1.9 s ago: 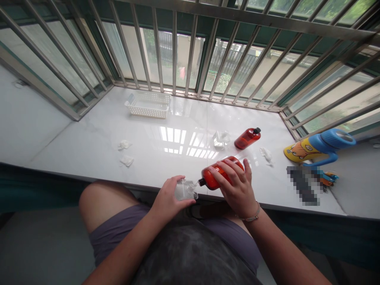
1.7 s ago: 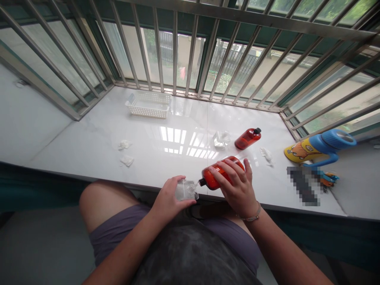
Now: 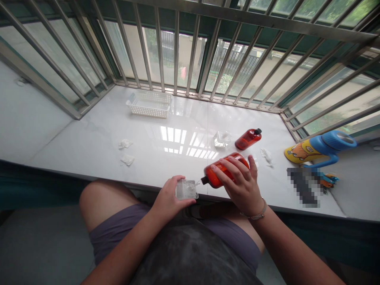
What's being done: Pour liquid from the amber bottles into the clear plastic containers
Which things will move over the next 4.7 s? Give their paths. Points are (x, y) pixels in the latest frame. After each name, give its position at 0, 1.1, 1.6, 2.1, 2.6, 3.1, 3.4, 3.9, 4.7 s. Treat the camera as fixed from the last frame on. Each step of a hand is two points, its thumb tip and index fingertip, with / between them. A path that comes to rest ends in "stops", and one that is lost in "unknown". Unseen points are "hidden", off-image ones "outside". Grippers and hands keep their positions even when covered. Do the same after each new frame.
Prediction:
large amber bottle: (225, 170) (226, 169) (227, 169) (228, 167) (229, 167) (230, 166) (230, 165) (230, 164) (225, 167)
clear square plastic container: (186, 190) (187, 189) (189, 188) (191, 187) (191, 186) (192, 185) stops
left hand: (192, 200)/(184, 180) (194, 200)/(185, 179) (196, 200)/(186, 178) (198, 199)/(187, 178) (197, 199)/(187, 177) (198, 198)/(188, 177) stops

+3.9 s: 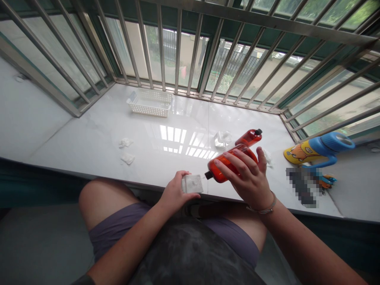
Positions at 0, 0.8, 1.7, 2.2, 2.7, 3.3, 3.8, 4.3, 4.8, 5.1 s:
large amber bottle: (232, 164) (226, 166) (217, 170) (216, 169) (216, 169) (216, 169) (218, 168) stops
clear square plastic container: (192, 184) (194, 183) (179, 163) (179, 165) (179, 166) stops
black bottle cap: hidden hidden (245, 176) (246, 176) (246, 176) (239, 168) (233, 165) (227, 164) stops
left hand: (199, 196)/(188, 175) (201, 196)/(190, 174) (185, 178)/(173, 155) (183, 174)/(173, 158) (184, 174)/(175, 160) (224, 185)/(220, 154) (224, 177)/(222, 156) stops
right hand: (228, 168)/(214, 164) (225, 169)/(213, 163) (209, 176)/(219, 161) (234, 175)/(239, 168) (243, 176)/(246, 172) (237, 174)/(243, 164) (231, 171)/(237, 162) (227, 168)/(231, 159) (226, 174)/(236, 161) (227, 174)/(237, 161)

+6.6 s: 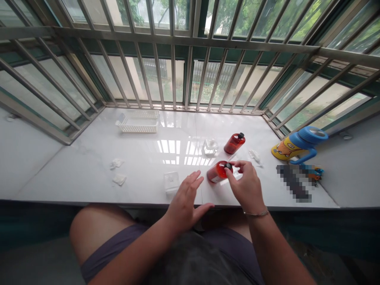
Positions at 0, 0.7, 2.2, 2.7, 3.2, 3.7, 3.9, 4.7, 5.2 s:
large amber bottle: (219, 172) (244, 164) stops
clear square plastic container: (172, 183) (172, 183) (173, 182) (186, 185) stops
black bottle cap: (229, 167) (254, 158) stops
white pump dispenser top: (255, 158) hidden (255, 155) (205, 177) (190, 182) stops
left hand: (211, 204)/(205, 178) (125, 181)/(125, 179) (176, 186)/(170, 173) (189, 190)/(183, 176) (187, 191)/(184, 177) (189, 192)/(183, 176) (190, 192)/(183, 177) (188, 190)/(184, 177) (186, 191)/(183, 177)
right hand: (227, 170)/(234, 167) (253, 164)/(261, 160) (254, 159)/(259, 152) (203, 183)/(203, 169) (191, 187)/(189, 173) (194, 192)/(197, 176) (196, 191)/(200, 177) (190, 188)/(195, 178) (189, 185)/(193, 180)

